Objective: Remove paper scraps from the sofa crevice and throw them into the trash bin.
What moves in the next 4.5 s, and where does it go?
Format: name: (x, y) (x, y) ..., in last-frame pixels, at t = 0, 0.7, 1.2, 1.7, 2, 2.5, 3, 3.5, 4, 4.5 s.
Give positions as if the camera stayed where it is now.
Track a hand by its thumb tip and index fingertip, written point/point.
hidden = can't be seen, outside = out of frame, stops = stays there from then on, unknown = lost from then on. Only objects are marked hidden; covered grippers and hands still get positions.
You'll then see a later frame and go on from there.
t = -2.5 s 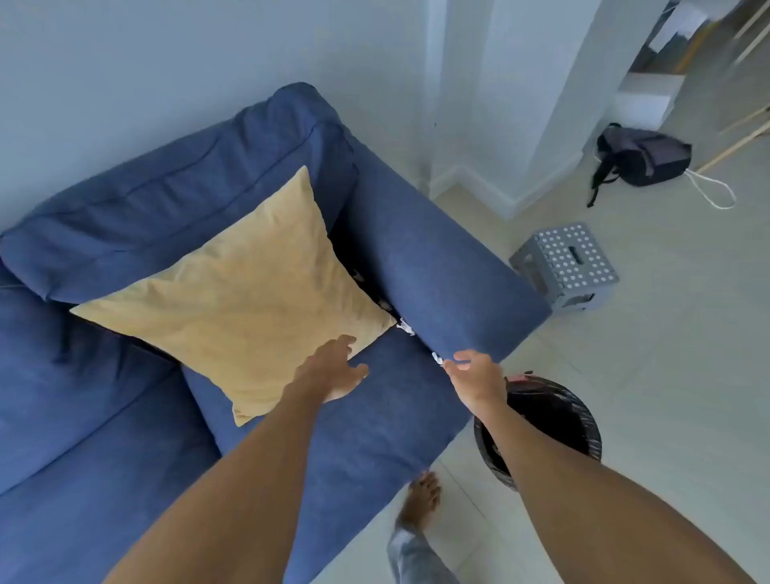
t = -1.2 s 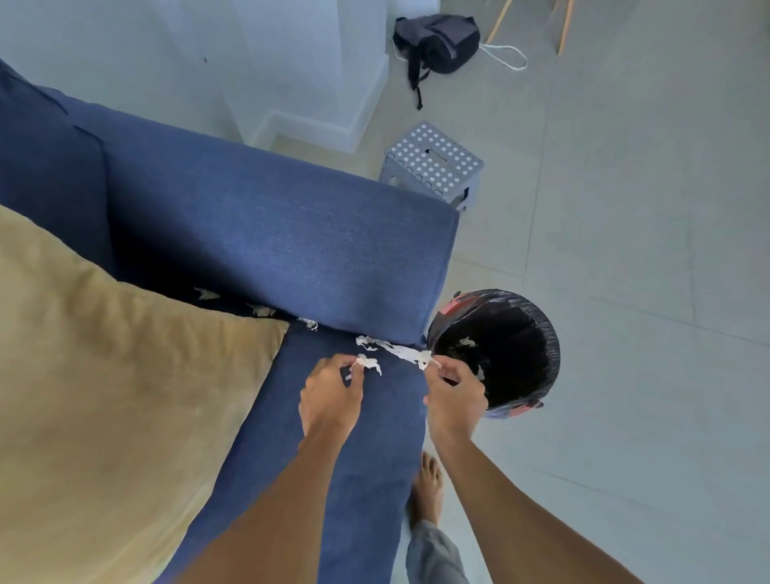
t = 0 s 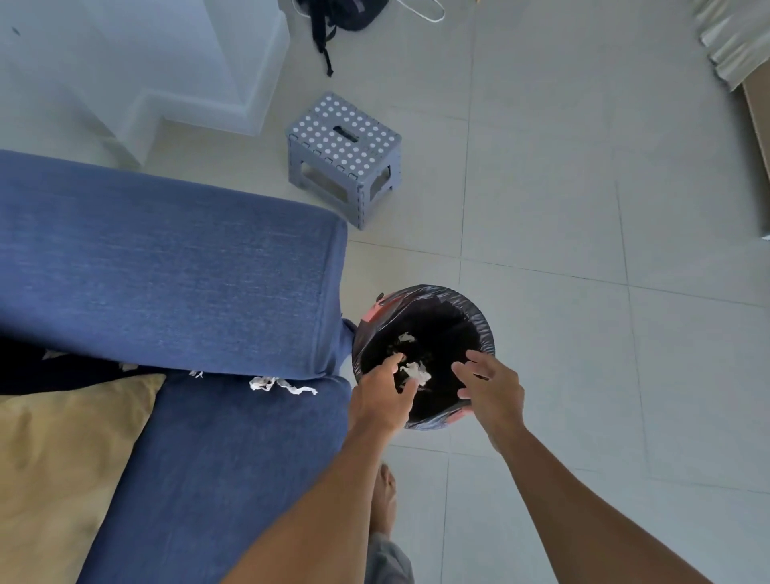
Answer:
twisted white paper strip: (274, 385) (274, 385) (261, 384) (407, 391) (425, 382) hidden hidden hidden hidden hidden
small white paper scrap: (196, 374) (196, 374) (267, 392) (351, 412) (403, 386) hidden hidden hidden hidden hidden
small white paper scrap: (128, 366) (128, 366) (128, 366) (128, 366) (128, 366) (128, 366) (128, 366) (121, 361) (117, 370) (341, 387)
small white paper scrap: (53, 354) (53, 354) (53, 354) (53, 354) (53, 354) (53, 354) (53, 353) (53, 353) (66, 351) (292, 429)
left hand: (416, 377)/(399, 352) (170, 411)/(147, 395) (198, 368)/(196, 380) (357, 411)/(355, 414) (414, 394)/(394, 364) (176, 438)/(168, 410) outside (77, 350)/(54, 351) (59, 355)/(64, 352) (291, 432)/(295, 427)
right hand: (459, 363)/(469, 351) (254, 401)/(283, 386) (259, 384)/(260, 383) (404, 385)/(405, 379) (451, 375)/(459, 358) (217, 422)/(227, 410) (85, 372)/(100, 365) (126, 356)/(138, 367) (127, 373)/(133, 369) (353, 398)/(361, 392)

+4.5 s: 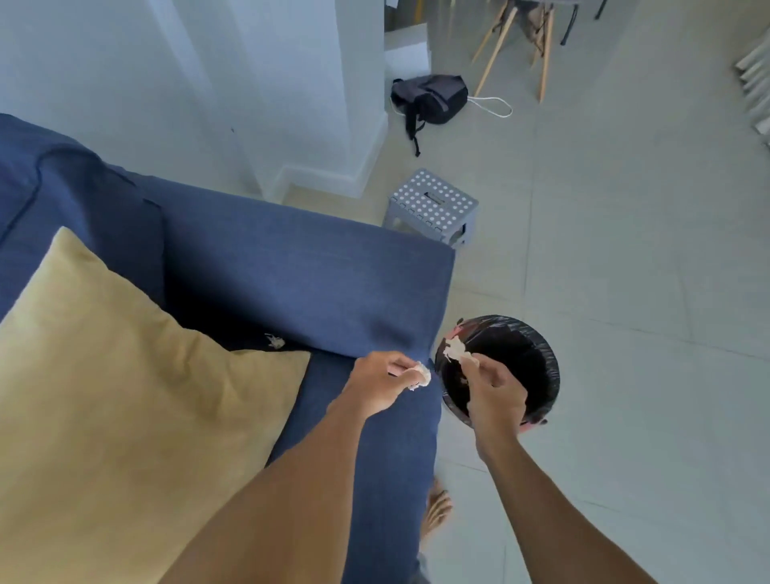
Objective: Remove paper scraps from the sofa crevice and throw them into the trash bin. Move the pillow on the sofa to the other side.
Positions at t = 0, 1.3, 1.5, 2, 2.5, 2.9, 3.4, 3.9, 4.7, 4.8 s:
yellow pillow: (114, 421) (114, 421) (114, 421) (114, 421) (114, 421) (114, 421) (114, 421) (114, 421) (148, 434) (157, 432)
small white paper scrap: (274, 342) (274, 342) (274, 342) (275, 341) (385, 370) (519, 371) hidden hidden hidden hidden
left hand: (421, 374)/(421, 375) (265, 345)/(248, 336) (254, 344)/(240, 334) (283, 342)/(269, 343) (401, 377)/(398, 372) (531, 377)/(522, 374) (487, 352)/(467, 338) (286, 439)/(261, 436) (82, 580)/outside (74, 573)/outside
right hand: (464, 356)/(467, 355) (311, 349)/(315, 343) (300, 349)/(303, 343) (315, 351)/(315, 346) (423, 376)/(420, 362) (541, 393)/(538, 382) (518, 332)/(512, 322) (368, 353)/(361, 360) (139, 397)/(168, 315) (143, 399)/(158, 328)

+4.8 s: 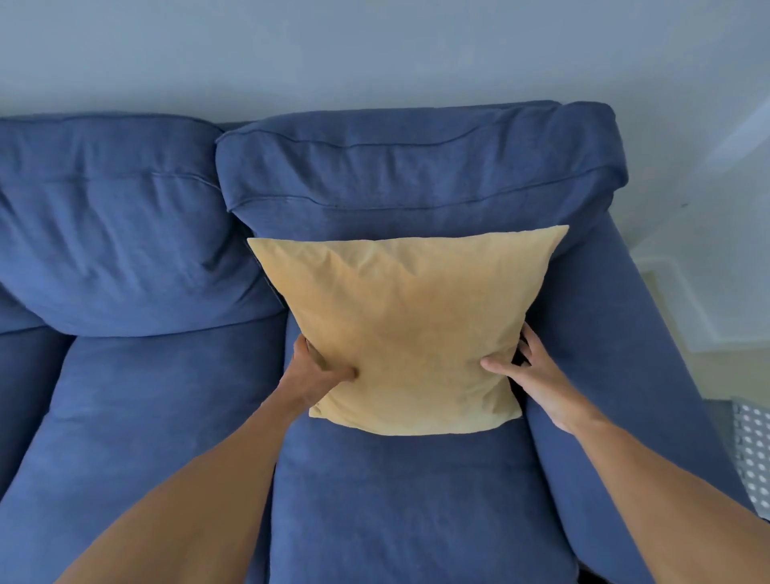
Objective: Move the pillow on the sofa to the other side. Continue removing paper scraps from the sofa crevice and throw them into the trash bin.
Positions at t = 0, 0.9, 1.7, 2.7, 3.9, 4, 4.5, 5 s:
yellow pillow: (411, 331) (237, 404) (164, 421) stops
long crumpled white paper scrap: hidden (450, 309) (450, 309) (450, 309) (546, 441) (590, 510) outside hidden
small white paper scrap: hidden (405, 312) (405, 312) (405, 312) (508, 422) (550, 479) outside hidden
left hand: (358, 379)/(316, 336) (61, 424)/(65, 388) outside (410, 325)/(393, 321) (515, 430)/(507, 423) (558, 493)/(550, 482) outside outside
right hand: (478, 365)/(511, 318) (219, 416)/(263, 385) (172, 419)/(197, 410) (448, 325)/(462, 317) (542, 437)/(543, 436) (583, 503)/(587, 505) outside outside

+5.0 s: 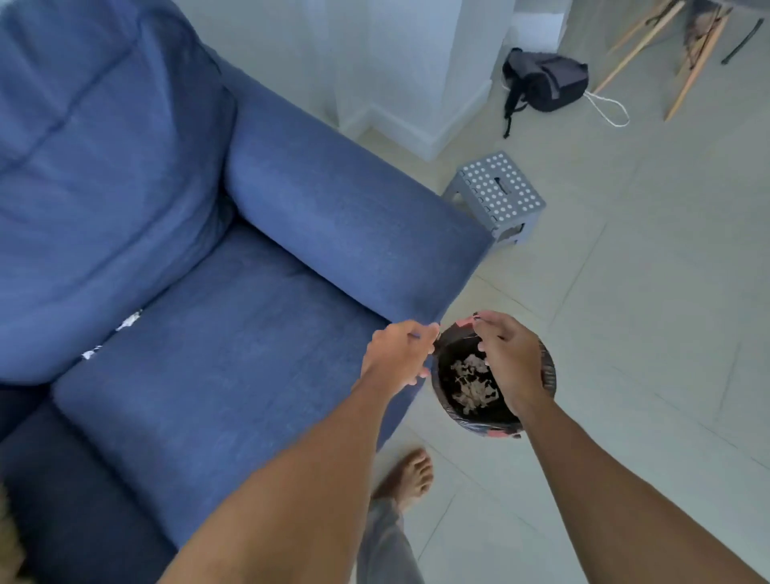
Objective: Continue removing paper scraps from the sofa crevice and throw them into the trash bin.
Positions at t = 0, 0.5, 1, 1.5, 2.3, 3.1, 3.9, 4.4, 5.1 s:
small white paper scrap: (130, 319) (130, 319) (130, 319) (135, 318) (296, 331) (516, 359) hidden hidden hidden
small white paper scrap: (90, 353) (90, 353) (90, 353) (77, 365) (243, 351) (497, 342) (497, 341) (505, 355) hidden
left hand: (434, 327)/(436, 344) (39, 395)/(49, 396) (77, 362)/(67, 375) (79, 354)/(85, 366) (250, 350)/(245, 359) (515, 360)/(494, 339) (529, 381)/(498, 338) (518, 360)/(501, 355) (502, 362)/(493, 340)
right hand: (477, 325)/(473, 317) (132, 341)/(137, 327) (103, 339)/(128, 319) (114, 325)/(127, 333) (280, 337)/(287, 328) (529, 363)/(549, 352) (545, 369)/(545, 358) (554, 373)/(553, 366) (547, 374)/(549, 365)

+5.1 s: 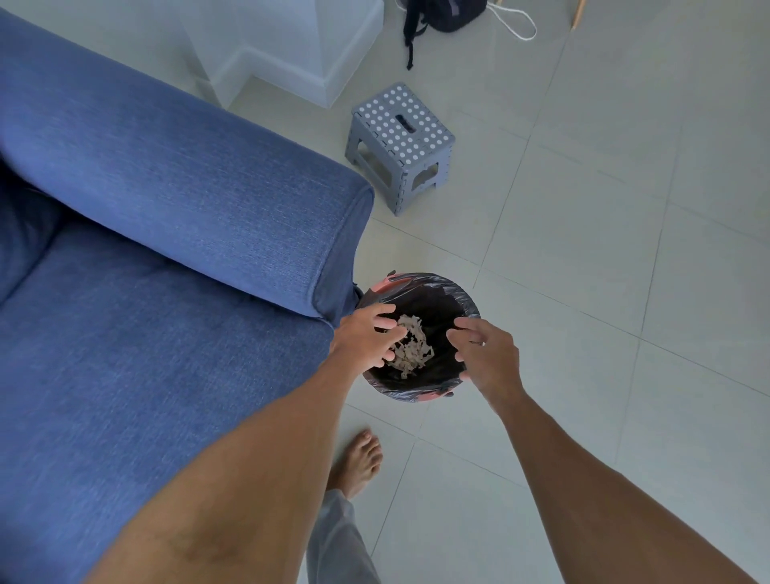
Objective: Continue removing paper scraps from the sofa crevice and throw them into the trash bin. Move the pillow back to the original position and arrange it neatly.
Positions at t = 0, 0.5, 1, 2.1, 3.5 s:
left hand: (404, 328)/(394, 305) (79, 498)/(70, 453) outside unknown
right hand: (452, 333)/(456, 321) (171, 428)/(194, 405) outside outside outside

